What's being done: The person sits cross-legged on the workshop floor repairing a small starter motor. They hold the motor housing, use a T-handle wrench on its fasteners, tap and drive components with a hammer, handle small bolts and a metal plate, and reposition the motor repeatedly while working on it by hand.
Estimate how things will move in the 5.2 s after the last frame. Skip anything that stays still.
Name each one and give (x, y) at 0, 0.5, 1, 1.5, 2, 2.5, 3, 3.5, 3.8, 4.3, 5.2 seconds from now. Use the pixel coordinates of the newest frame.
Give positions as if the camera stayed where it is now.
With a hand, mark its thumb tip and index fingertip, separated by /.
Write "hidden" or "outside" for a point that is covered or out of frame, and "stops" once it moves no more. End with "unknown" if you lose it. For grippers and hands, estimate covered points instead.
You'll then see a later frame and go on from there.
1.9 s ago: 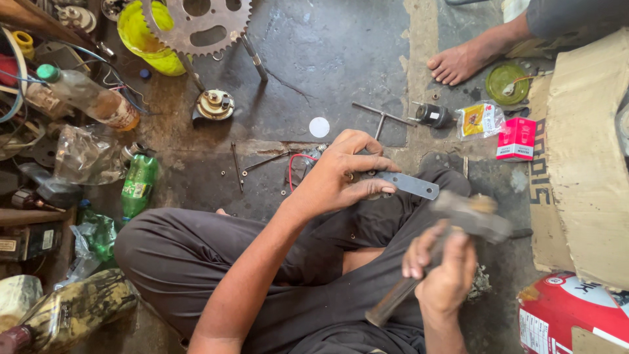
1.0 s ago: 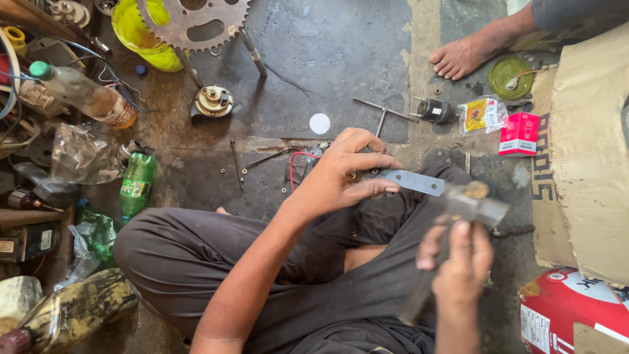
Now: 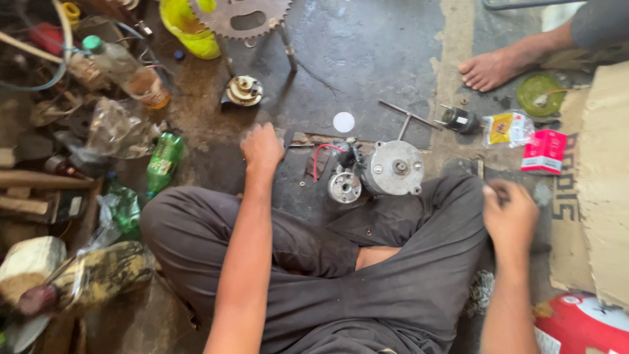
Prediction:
starter motor: (383, 171) (391, 174) (394, 176) (404, 181) (412, 191) (407, 182) (407, 178) (408, 181) (406, 181) (401, 178) (387, 172)
flat metal plate with holes: (297, 122) (283, 142) (283, 142) (283, 142) (276, 133) (318, 138) (399, 149) (406, 149) (409, 150) (411, 149) hidden
left hand: (282, 135)/(271, 127) (407, 183)/(414, 158) (406, 180)/(399, 162) (414, 200)/(399, 160) (410, 207)/(399, 167) (411, 210)/(401, 154) (412, 204)/(402, 149) (412, 206)/(403, 146) (410, 204)/(401, 152) (405, 197)/(400, 152) (305, 123)/(303, 119)
right hand: (488, 190)/(495, 184) (440, 159)/(446, 156) (397, 165)/(399, 154) (369, 110)/(370, 106) (297, 141)/(276, 141) (412, 115)/(401, 102) (442, 175)/(408, 152) (456, 173)/(412, 155) (451, 183)/(419, 160) (441, 185)/(418, 158) (400, 155)/(396, 140)

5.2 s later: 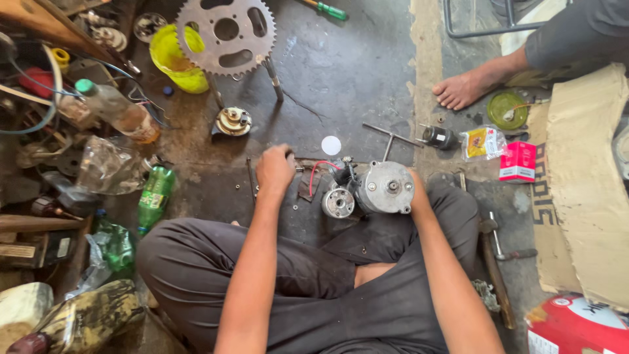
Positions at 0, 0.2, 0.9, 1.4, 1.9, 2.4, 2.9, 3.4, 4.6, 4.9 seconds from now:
hammer with wooden handle: (492, 265) (492, 265) (492, 265) (491, 255) (483, 277) (412, 261) (409, 268) (415, 268) (416, 263) (486, 217)
left hand: (295, 149)/(292, 145) (292, 157)/(286, 152) (388, 222)/(379, 160) (383, 224)/(378, 157) (388, 222)/(367, 162) (389, 220)/(370, 159) (390, 222)/(373, 158) (389, 222)/(375, 159) (396, 220)/(385, 160) (395, 221)/(385, 161)
right hand: (387, 174)/(382, 159) (384, 168)/(378, 152) (414, 222)/(413, 212) (472, 247)/(493, 236) (488, 254)/(474, 240) (412, 232)/(400, 228) (407, 231)/(401, 230) (411, 230)/(404, 232) (415, 231)/(408, 226) (468, 218)/(479, 197)

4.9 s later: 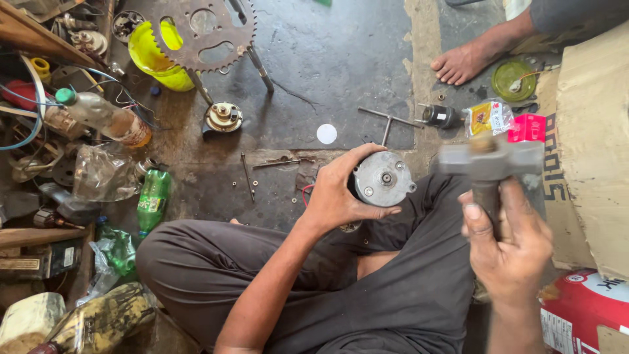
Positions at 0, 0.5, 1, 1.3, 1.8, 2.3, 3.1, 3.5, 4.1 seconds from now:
hammer with wooden handle: (489, 202) (453, 206) (446, 215) (453, 217) (452, 217) (441, 217) (424, 319) (399, 321) (399, 321)
right hand: (471, 202)/(482, 179) (434, 212)/(438, 181) (428, 214)/(430, 185) (424, 216)/(427, 201) (422, 209)/(434, 193) (419, 206)/(427, 187) (424, 304)/(435, 294) (386, 223)/(385, 206) (389, 164)/(386, 158)

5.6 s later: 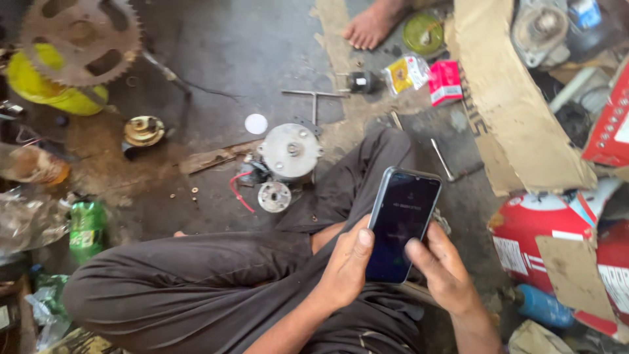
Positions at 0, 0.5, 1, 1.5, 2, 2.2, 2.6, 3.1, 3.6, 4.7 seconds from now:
hammer with wooden handle: (418, 292) (418, 292) (398, 302) (363, 297) (356, 284) (356, 283) (371, 271) (369, 295) (353, 287) (353, 287)
smartphone: (401, 225) (410, 211) (479, 204) (458, 232) (438, 225) stops
left hand: (367, 229)/(395, 218) (376, 230)/(393, 200) (394, 314)/(391, 289) (368, 296)/(365, 278) (312, 180)/(282, 123) (315, 180)/(280, 128) (311, 189)/(287, 127) (311, 186)/(263, 129) (291, 194)/(258, 145) (305, 170)/(271, 130)
right hand: (410, 244)/(403, 212) (399, 251)/(411, 198) (503, 204)/(495, 191) (463, 223)/(468, 232) (356, 295)/(370, 279) (351, 296)/(361, 272) (362, 288)/(359, 269) (365, 293)/(365, 299) (414, 214)/(420, 213) (285, 184)/(306, 117)

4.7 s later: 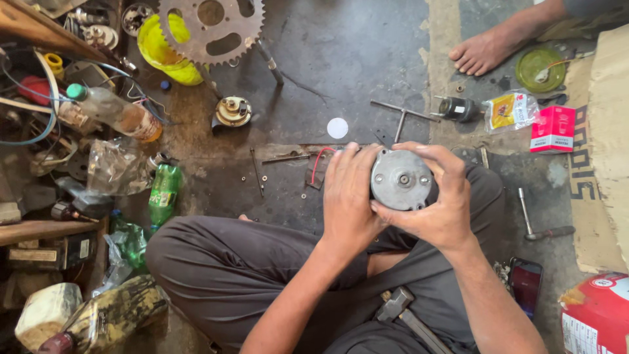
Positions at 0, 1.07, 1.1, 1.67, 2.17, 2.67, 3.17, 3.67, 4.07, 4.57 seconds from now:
starter motor: (397, 181) (391, 180) (391, 179) (354, 179) (382, 174) (382, 174) (382, 174) (389, 167) (392, 165) (394, 164)
valve-shaped metal punch: hidden hidden hidden hidden (200, 304) (208, 293) (225, 272) (512, 152) (452, 141) (453, 142)
long thin bolt: (286, 158) (286, 158) (286, 158) (280, 165) (285, 174) (290, 177) (298, 180) stops
left hand: (395, 195)/(375, 148) (420, 201)/(386, 145) (419, 201)/(386, 145) (425, 182)/(398, 153) (352, 198)/(342, 175) (215, 297)/(202, 306) (214, 324)/(199, 291) (411, 201)/(370, 121) (409, 192)/(389, 128) (411, 193)/(417, 143)
right hand: (373, 205)/(423, 147) (341, 261)/(334, 244) (329, 250)/(320, 233) (275, 166)/(278, 159) (285, 178)/(286, 166) (277, 209)/(272, 196) (322, 325)/(300, 314) (486, 163)/(475, 157) (450, 131)/(440, 138) (440, 137)/(435, 139)

